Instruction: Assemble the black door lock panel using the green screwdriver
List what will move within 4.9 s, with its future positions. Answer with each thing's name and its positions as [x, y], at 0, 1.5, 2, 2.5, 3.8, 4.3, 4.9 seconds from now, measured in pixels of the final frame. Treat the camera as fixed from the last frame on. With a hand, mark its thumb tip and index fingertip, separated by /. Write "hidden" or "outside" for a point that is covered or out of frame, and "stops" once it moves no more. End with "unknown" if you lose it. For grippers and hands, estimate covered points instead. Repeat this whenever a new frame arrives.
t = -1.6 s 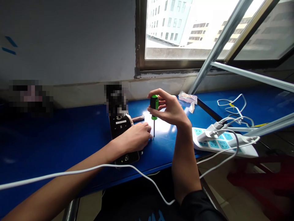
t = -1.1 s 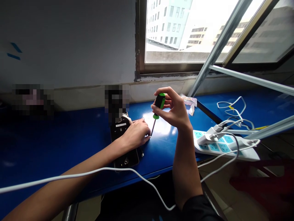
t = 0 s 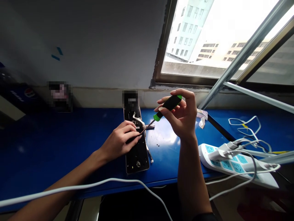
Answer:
green and black screwdriver: [164, 110] [140, 106] [141, 107] [144, 110] [136, 111] [144, 112] [146, 113]
left hand: [140, 137]/[141, 137] [131, 131]/[134, 127] [133, 135]/[138, 129] [135, 136]/[137, 125] stops
right hand: [160, 111]/[172, 95] [137, 115]/[136, 92] [136, 115]/[136, 93] [143, 110]/[141, 94] [129, 109]/[126, 103] [141, 107]/[139, 95] [147, 109]/[144, 93]

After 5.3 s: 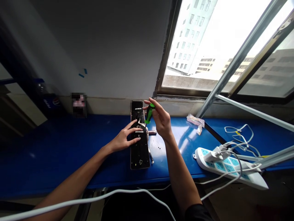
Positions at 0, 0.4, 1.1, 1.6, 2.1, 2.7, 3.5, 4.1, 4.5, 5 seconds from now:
green and black screwdriver: [149, 115] [148, 115] [146, 116] [147, 115] [146, 116] [157, 110] [157, 119] [159, 111] stops
small black screw: [158, 147] [158, 147] [158, 147] [158, 147] [158, 147] [158, 147] [155, 149] [140, 129] [139, 132] [139, 132]
left hand: [140, 139]/[142, 130] [140, 138]/[143, 130] [140, 138]/[143, 130] [139, 138]/[143, 130] [139, 138]/[143, 130] [142, 139]/[144, 133] [140, 137]/[146, 134] [138, 132]/[139, 131] stops
right hand: [152, 112]/[150, 100] [151, 113]/[147, 101] [146, 114]/[144, 103] [149, 114]/[146, 102] [143, 117]/[143, 105] [152, 113]/[159, 98] [153, 119]/[155, 106] [156, 108]/[166, 99] [155, 109]/[165, 99] [154, 109]/[164, 100]

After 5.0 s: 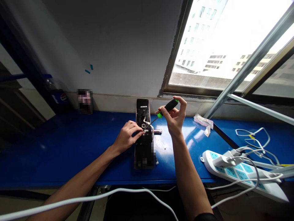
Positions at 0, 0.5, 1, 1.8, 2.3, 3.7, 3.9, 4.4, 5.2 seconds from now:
green and black screwdriver: [166, 109] [165, 108] [147, 104] [141, 104] [142, 104] [144, 106] stops
left hand: [144, 133]/[143, 132] [143, 132]/[142, 131] [141, 128]/[140, 125] [142, 130]/[141, 124] stops
right hand: [162, 108]/[173, 98] [160, 109]/[173, 97] [144, 110]/[153, 89] [140, 110]/[144, 92] [141, 104]/[140, 91] [147, 101]/[142, 91] [143, 104]/[141, 93] [142, 103]/[140, 92] [140, 102]/[139, 92]

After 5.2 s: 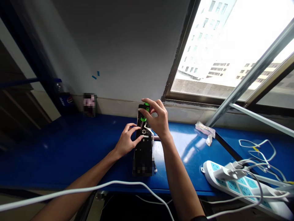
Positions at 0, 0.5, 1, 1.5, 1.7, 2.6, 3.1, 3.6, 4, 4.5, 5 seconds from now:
green and black screwdriver: [145, 114] [150, 113] [158, 130] [158, 129] [158, 130] [164, 117] [162, 117] [153, 112] [141, 104] [140, 106] [139, 107]
small black screw: [165, 156] [165, 156] [165, 156] [165, 156] [166, 156] [143, 134] [141, 132] [137, 128] hidden hidden hidden
left hand: [142, 136]/[141, 128] [142, 135]/[142, 127] [149, 148]/[153, 143] [146, 142]/[150, 138] [145, 141]/[149, 138] [141, 139]/[145, 137] [141, 135]/[141, 135] [138, 130]/[138, 130] [139, 133]/[139, 123] unknown
right hand: [142, 110]/[141, 100] [147, 112]/[151, 98] [153, 128]/[152, 120] [152, 129]/[151, 120] [152, 129]/[151, 120] [165, 111]/[170, 108] [162, 112]/[169, 107] [148, 117]/[164, 100] [140, 111]/[144, 91] [140, 112]/[140, 93] [137, 110]/[138, 96]

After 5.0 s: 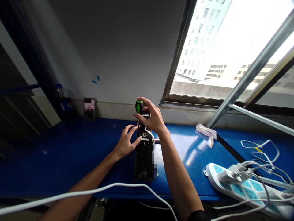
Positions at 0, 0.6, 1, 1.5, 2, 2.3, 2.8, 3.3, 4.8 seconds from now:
right hand: [136, 113]/[137, 99] [141, 107]/[137, 100] [140, 108]/[138, 100] [141, 107]/[134, 98] [140, 108]/[137, 101] [141, 107]/[135, 99] [140, 108]/[137, 101] [136, 112]/[135, 102] [138, 106]/[142, 103]

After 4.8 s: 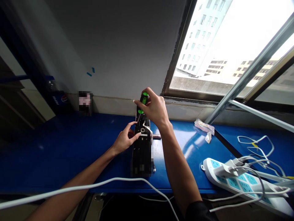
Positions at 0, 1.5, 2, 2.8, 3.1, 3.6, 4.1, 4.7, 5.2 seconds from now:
green and black screwdriver: [142, 105] [160, 141] [159, 138] [160, 142] [160, 142] [160, 142] [160, 142] [160, 142] [160, 139]
left hand: [141, 133]/[138, 123] [141, 130]/[139, 120] [140, 126]/[138, 117] [135, 126]/[132, 132] [135, 127]/[132, 132] [135, 127]/[132, 134] [136, 128]/[134, 132] [137, 129]/[136, 131] [139, 130]/[137, 131]
right hand: [136, 100]/[140, 97] [157, 138]/[156, 131] [154, 132]/[156, 129] [154, 125]/[159, 131] [153, 125]/[159, 133] [151, 125]/[158, 134] [152, 124]/[158, 133] [152, 124]/[157, 132] [154, 136]/[164, 138]

